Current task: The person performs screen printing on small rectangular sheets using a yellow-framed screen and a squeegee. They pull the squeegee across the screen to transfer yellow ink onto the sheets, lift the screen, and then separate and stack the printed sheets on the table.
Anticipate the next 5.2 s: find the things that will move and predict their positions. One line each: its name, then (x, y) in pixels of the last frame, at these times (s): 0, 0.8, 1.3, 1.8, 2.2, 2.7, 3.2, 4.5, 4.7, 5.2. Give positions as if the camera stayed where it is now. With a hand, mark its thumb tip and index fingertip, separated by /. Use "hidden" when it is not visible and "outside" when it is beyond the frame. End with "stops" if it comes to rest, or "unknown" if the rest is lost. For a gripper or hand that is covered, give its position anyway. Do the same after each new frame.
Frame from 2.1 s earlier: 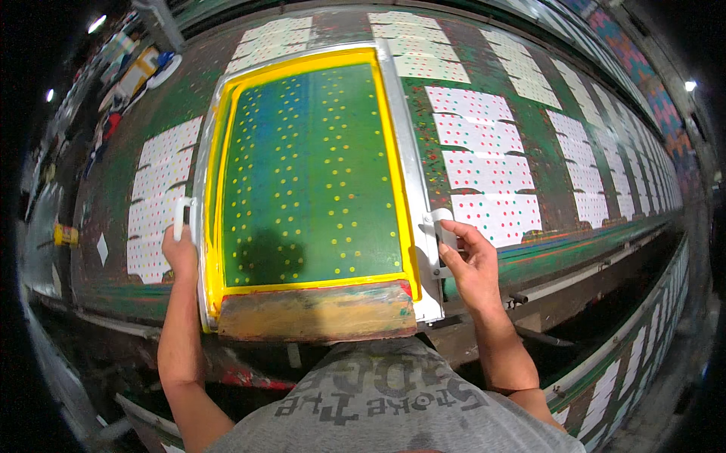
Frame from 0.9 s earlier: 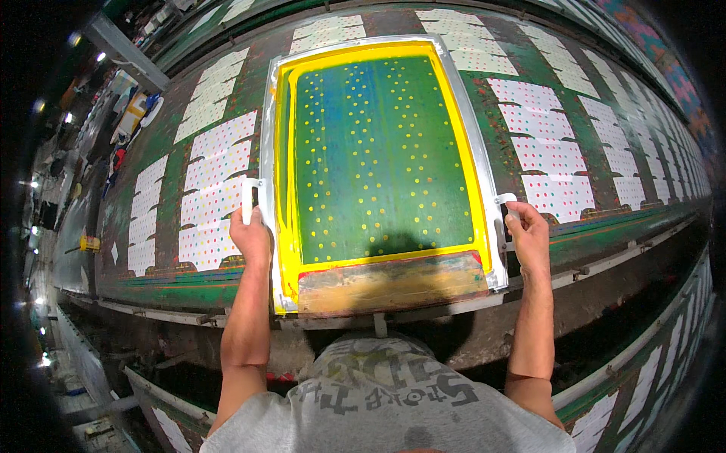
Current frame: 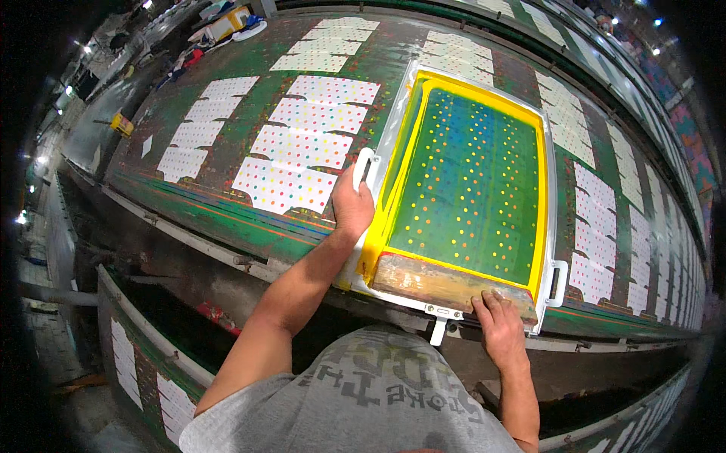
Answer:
yellow-edged printing screen with metal frame: (467, 190) (473, 198) (469, 197) (459, 187) (457, 185) (463, 193) (465, 199) (474, 197) (474, 195) (506, 197)
wooden squeegee: (451, 289) (458, 299) (475, 242) (489, 118) (492, 96) (490, 150) (471, 266) (435, 302) (440, 303) (455, 299)
left hand: (362, 183)/(358, 166) (379, 147)/(373, 149) (369, 150)/(365, 153) (362, 154)/(359, 159) (360, 156)/(359, 161) (362, 150)/(361, 157) (369, 146)/(370, 147) (345, 146)/(342, 151) (344, 147)/(340, 152) (363, 132)/(360, 143)
right hand: (483, 318)/(479, 298) (478, 313)/(467, 291) (482, 253)/(474, 232) (493, 123)/(482, 109) (494, 100)/(486, 89) (498, 155)/(485, 145) (473, 279)/(469, 260) (540, 294)/(549, 275) (544, 289)/(549, 273) (571, 282)/(578, 268)

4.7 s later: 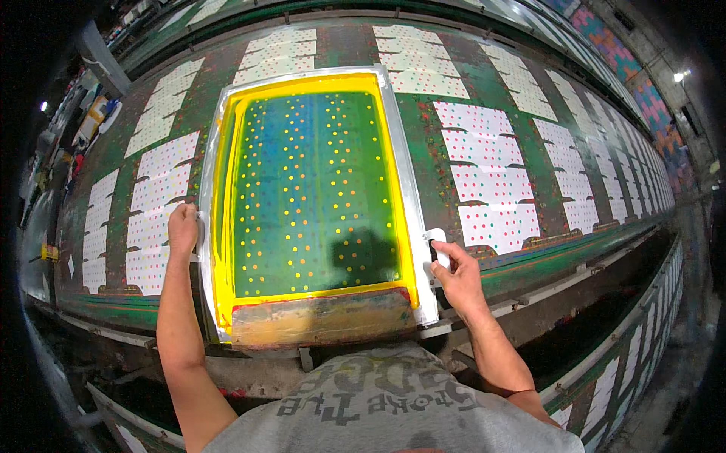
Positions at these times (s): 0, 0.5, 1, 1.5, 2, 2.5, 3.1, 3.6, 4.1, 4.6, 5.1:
yellow-edged printing screen with metal frame: (309, 199) (336, 187) (456, 174) (491, 178) (498, 185) (487, 186) (496, 188) (492, 185) (477, 182) (477, 177) (479, 184)
wooden squeegee: (323, 319) (341, 314) (475, 287) (510, 280) (513, 279) (508, 273) (520, 279) (507, 217) (480, 110) (470, 86) (489, 132)
left hand: (190, 207)/(192, 211) (191, 189)/(196, 199) (307, 163)/(303, 169) (383, 167)/(372, 171) (395, 171)/(377, 172) (400, 195)/(378, 179) (408, 207)/(385, 190) (403, 211)/(384, 195) (391, 220)/(374, 206) (393, 224)/(374, 210) (392, 216)/(377, 201)
right hand: (430, 267)/(431, 246) (458, 249)/(461, 229) (543, 231)/(542, 221) (566, 231)/(563, 223) (557, 254)/(561, 235) (544, 280)/(538, 270) (540, 284)/(524, 270) (518, 221)/(504, 209) (475, 116)/(462, 106) (468, 90)/(454, 83) (488, 136)/(478, 129)

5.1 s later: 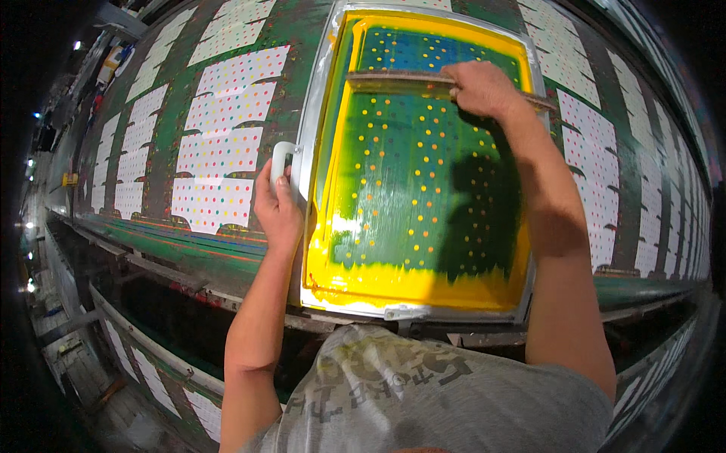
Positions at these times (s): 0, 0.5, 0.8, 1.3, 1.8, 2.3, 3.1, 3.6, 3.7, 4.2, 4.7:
yellow-edged printing screen with metal frame: (424, 154) (427, 167) (432, 171) (426, 150) (443, 163) (454, 161) (588, 197) (601, 205) (571, 186) (583, 203) (588, 212)
wooden squeegee: (451, 86) (442, 231) (430, 287) (428, 303) (421, 293) (426, 299) (565, 299) (578, 299) (577, 298) (583, 293) (596, 281)
left hand: (280, 179)/(272, 160) (292, 172)/(276, 150) (291, 167)/(282, 149) (277, 158)/(268, 153) (271, 164)/(265, 163) (265, 166)/(263, 166) (470, 182)/(462, 179) (497, 190)/(486, 187) (493, 190)/(483, 184) (507, 190)/(490, 177) (523, 188)/(499, 167)
right hand: (458, 92)/(446, 80) (448, 234)/(432, 222) (435, 294)/(426, 284) (454, 326)/(443, 308) (530, 263)/(543, 242) (548, 272)/(555, 252) (619, 268)/(621, 259) (624, 274)/(629, 263) (612, 290)/(620, 276) (598, 307)/(598, 295) (597, 289)/(591, 277)

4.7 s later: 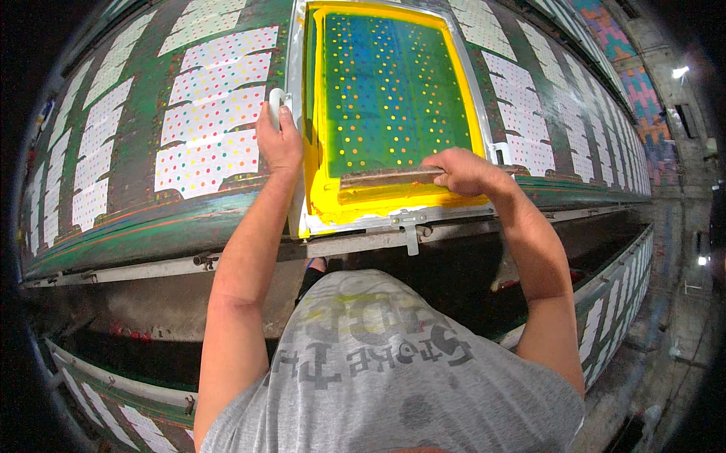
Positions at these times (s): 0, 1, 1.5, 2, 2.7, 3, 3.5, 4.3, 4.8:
yellow-edged printing screen with metal frame: (388, 109) (387, 102) (382, 98) (382, 100) (387, 111) (391, 110) (382, 111) (398, 101) (438, 94)
wooden squeegee: (431, 177) (397, 74) (386, 8) (387, 15) (409, 130) (417, 188) (411, 207) (400, 216) (428, 202)
left hand: (284, 108)/(265, 103) (273, 129)/(257, 117) (267, 137)/(253, 123) (266, 138)/(251, 126) (272, 121)/(259, 111) (274, 117)/(259, 107) (259, 121)/(249, 116) (252, 128)/(245, 133) (275, 107)/(268, 109)
right hand: (435, 184)/(423, 175) (405, 78)/(387, 66) (390, 11)/(377, 2) (389, 18)/(380, 9) (416, 134)/(399, 123) (424, 192)/(406, 179) (426, 233)/(407, 212) (492, 171)/(491, 157) (521, 160)/(519, 151)

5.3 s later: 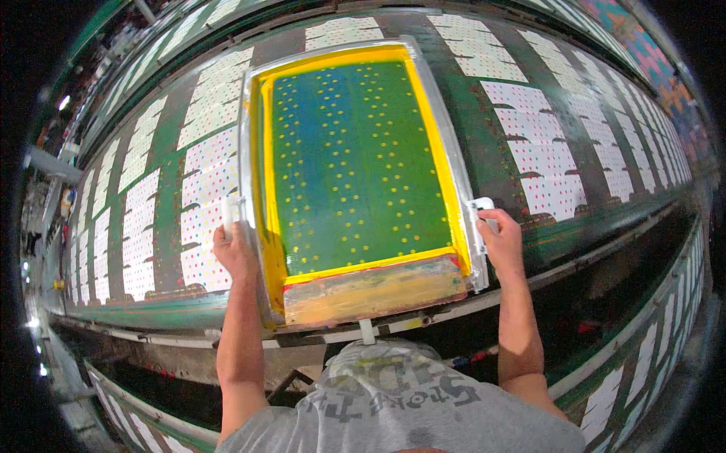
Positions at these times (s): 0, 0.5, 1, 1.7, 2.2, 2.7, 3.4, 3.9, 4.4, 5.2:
yellow-edged printing screen with metal frame: (354, 173) (383, 174) (382, 182) (372, 179) (379, 173) (378, 175) (365, 175) (374, 170) (376, 176) (390, 181)
wooden squeegee: (375, 291) (409, 290) (412, 285) (424, 274) (408, 212) (376, 90) (373, 72) (406, 182) (426, 272) (419, 288)
left hand: (235, 223)/(234, 222) (272, 222)/(267, 222) (280, 220)/(273, 221) (296, 215)/(270, 204) (283, 220)/(271, 209) (274, 233)/(263, 221) (276, 234)/(265, 222) (281, 221)/(269, 209) (284, 211)/(271, 201) (266, 217)/(258, 217)
right hand: (476, 225)/(478, 217) (513, 225)/(513, 215) (454, 302)/(443, 285) (444, 284)/(422, 272) (423, 217)/(400, 205) (388, 94)/(371, 87) (388, 74)/(371, 69) (424, 178)/(400, 176) (445, 287)/(419, 275) (516, 238)/(518, 213)

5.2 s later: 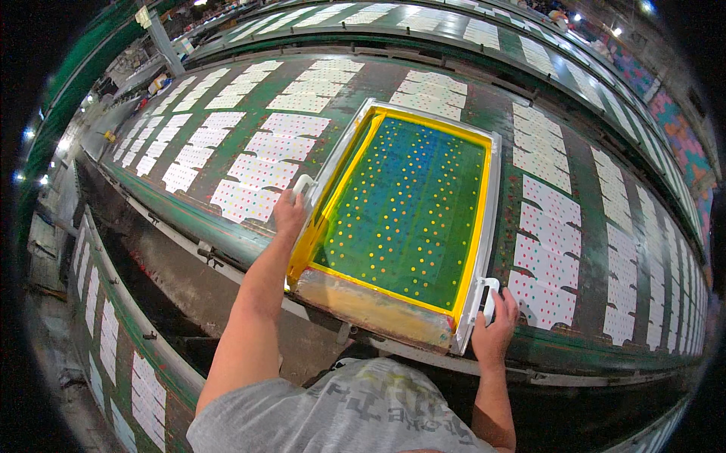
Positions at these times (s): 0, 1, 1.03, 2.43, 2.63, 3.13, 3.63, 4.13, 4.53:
yellow-edged printing screen with metal frame: (399, 215) (437, 213) (448, 214) (539, 267) (537, 268) (539, 261) (543, 259) (537, 257) (533, 254)
wooden squeegee: (374, 310) (398, 317) (411, 318) (524, 350) (525, 353) (544, 337) (540, 339) (553, 225) (552, 176)
left hand: (299, 194)/(293, 191) (305, 189)/(304, 190) (310, 188)/(309, 189) (459, 246)/(451, 242) (462, 247)/(454, 243) (476, 250)/(463, 230) (465, 249)/(459, 233) (451, 257)/(448, 239) (449, 260)/(445, 241)
right hand: (481, 316)/(492, 293) (513, 301)/(520, 288) (520, 301)/(527, 288) (546, 376)/(550, 357) (545, 373)/(543, 359) (554, 343)/(544, 328) (544, 350)/(537, 333) (556, 229)/(546, 215) (555, 177)/(546, 164)

